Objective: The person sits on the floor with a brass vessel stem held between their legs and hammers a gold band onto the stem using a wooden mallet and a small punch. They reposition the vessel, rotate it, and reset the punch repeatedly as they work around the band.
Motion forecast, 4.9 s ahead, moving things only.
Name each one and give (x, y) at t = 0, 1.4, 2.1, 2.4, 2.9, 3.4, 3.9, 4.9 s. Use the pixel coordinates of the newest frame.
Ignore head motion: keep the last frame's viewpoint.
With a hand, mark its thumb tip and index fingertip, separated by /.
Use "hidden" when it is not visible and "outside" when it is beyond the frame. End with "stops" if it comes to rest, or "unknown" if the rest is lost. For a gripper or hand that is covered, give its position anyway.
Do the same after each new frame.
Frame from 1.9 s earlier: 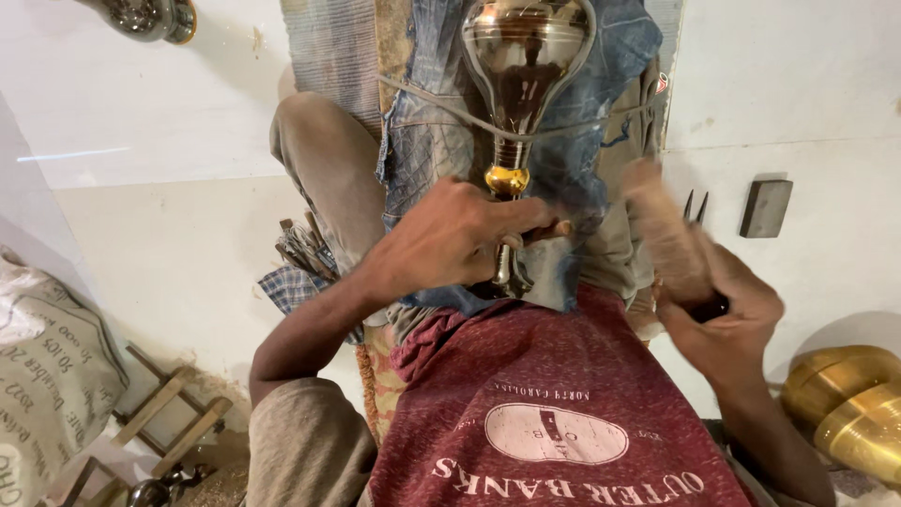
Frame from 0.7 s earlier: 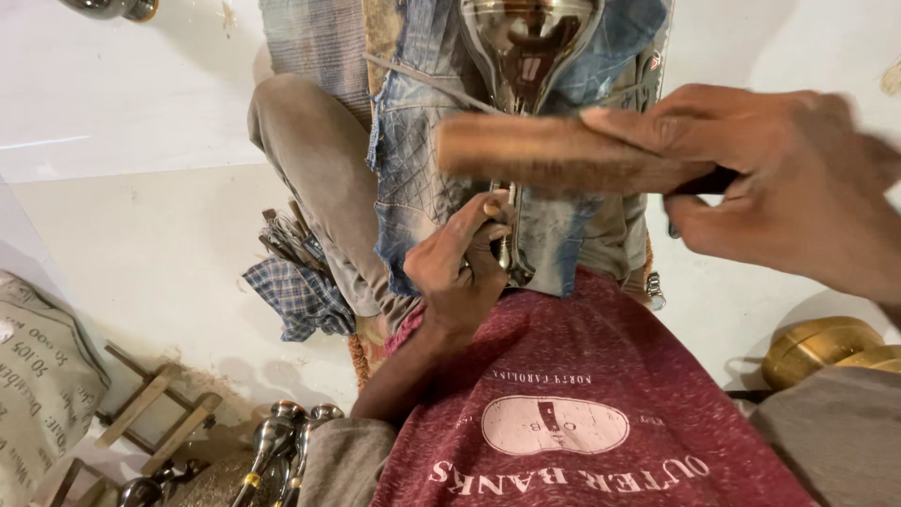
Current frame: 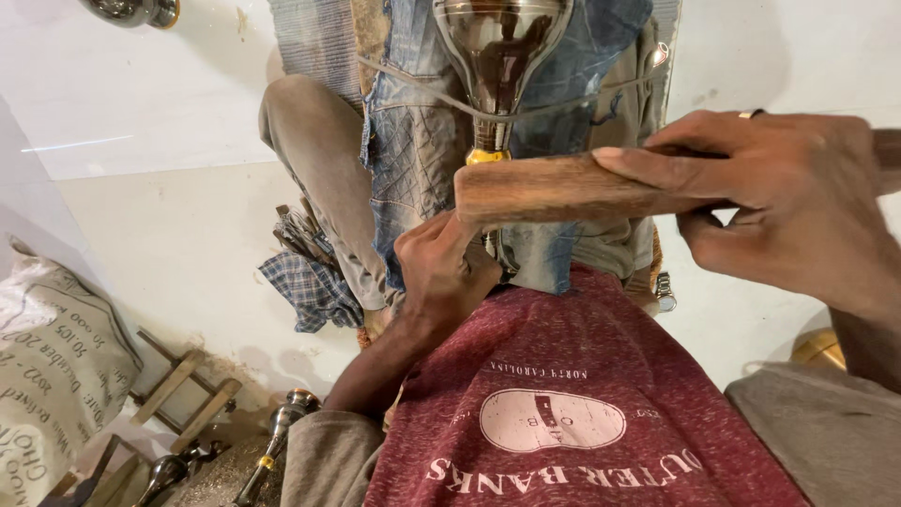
wooden mallet stick: (662, 179) (650, 222) (669, 202) (685, 198) (657, 209) (618, 134) (659, 167) (727, 139)
small metal punch: hidden (497, 213) (516, 215) (522, 212) (460, 187) (486, 198) (516, 204) (510, 197)
left hand: (480, 252)/(493, 199) (480, 246)/(512, 194) (487, 248)/(511, 194) (488, 242)/(515, 193) (475, 212)/(462, 171) (476, 199)/(479, 172) (495, 224)/(519, 182) (477, 216)/(500, 188)
right hand: (668, 197)/(625, 150) (664, 248)/(682, 186) (696, 230)/(682, 176) (691, 240)/(677, 187) (571, 238)/(604, 193) (658, 202)/(603, 104) (728, 225)/(626, 153) (717, 226)/(684, 110)

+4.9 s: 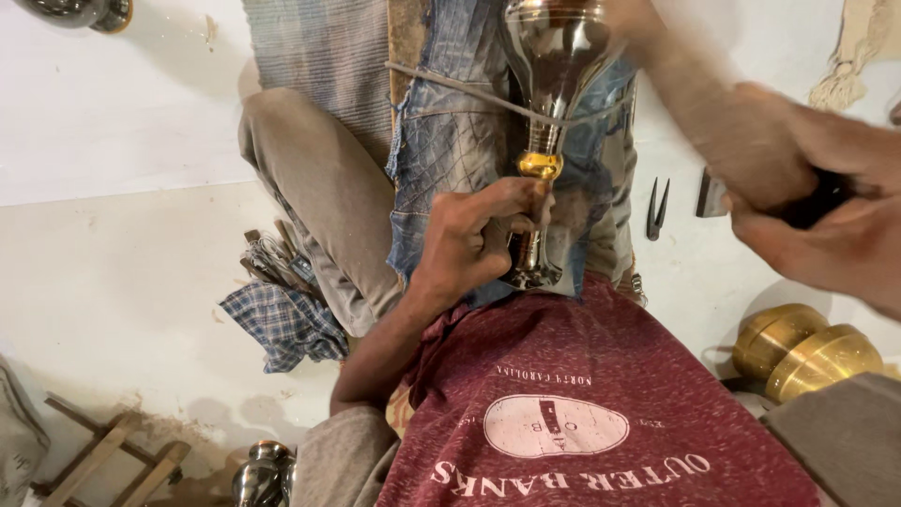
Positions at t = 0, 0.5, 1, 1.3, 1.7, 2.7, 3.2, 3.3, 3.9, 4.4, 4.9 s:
wooden mallet stick: (739, 141) (664, 128) (543, 305) (536, 309) (664, 136) (727, 97) (702, 191) (702, 207) (665, 172) (663, 95) (666, 69)
small metal punch: (538, 201) (502, 207) (492, 175) (480, 166) (512, 161) (544, 159) (553, 171) (569, 191) (499, 168) (508, 166) (505, 177)
left hand: (501, 222)/(533, 192) (494, 211)/(502, 188) (510, 193)/(492, 156) (497, 175)/(480, 145) (511, 170)/(508, 133) (516, 194)/(546, 143) (514, 193)/(562, 164) (523, 192)/(574, 178) (511, 183)/(506, 151) (501, 177)/(514, 144) (500, 185)/(506, 159)
right hand: (728, 215)/(706, 117) (761, 147)/(639, 109) (554, 277)/(557, 258) (545, 271)/(552, 273) (632, 194)/(634, 168) (744, 162)/(704, 109) (720, 222)/(728, 148) (710, 246)/(749, 180) (634, 223)/(667, 149) (723, 107)/(617, 42) (739, 112)/(605, 51)

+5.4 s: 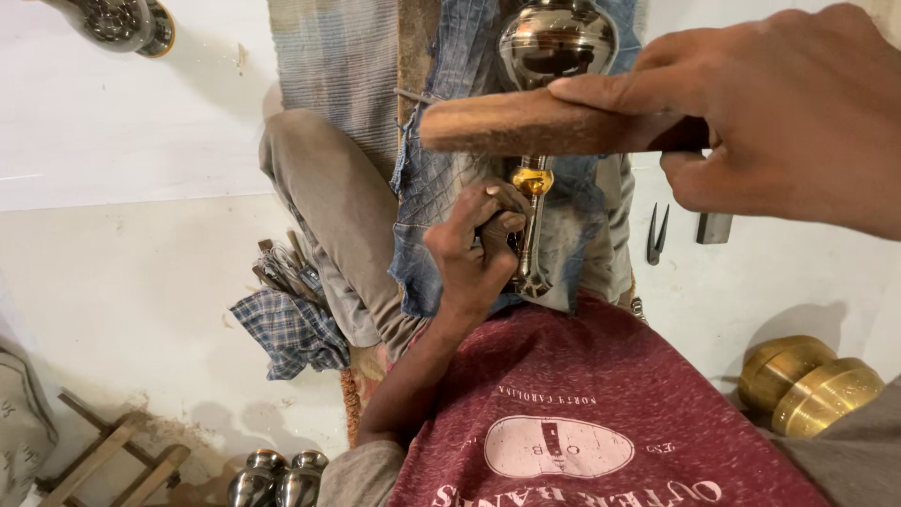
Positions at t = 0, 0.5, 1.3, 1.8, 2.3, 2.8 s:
wooden mallet stick: (626, 123) (630, 164) (677, 201) (693, 225) (743, 307) (606, 162)
small metal punch: (505, 201) hidden hidden (561, 220) (499, 169) (492, 201)
left hand: (504, 205)/(505, 187) (495, 214)/(504, 203) (501, 244)/(528, 190) (505, 234)/(560, 211) (505, 184)/(509, 166) (488, 218)/(497, 182)
right hand: (700, 139)/(596, 89) (691, 180)/(595, 138) (704, 236)/(696, 163) (663, 269)/(677, 223) (654, 297)/(675, 291) (628, 211)/(615, 135)

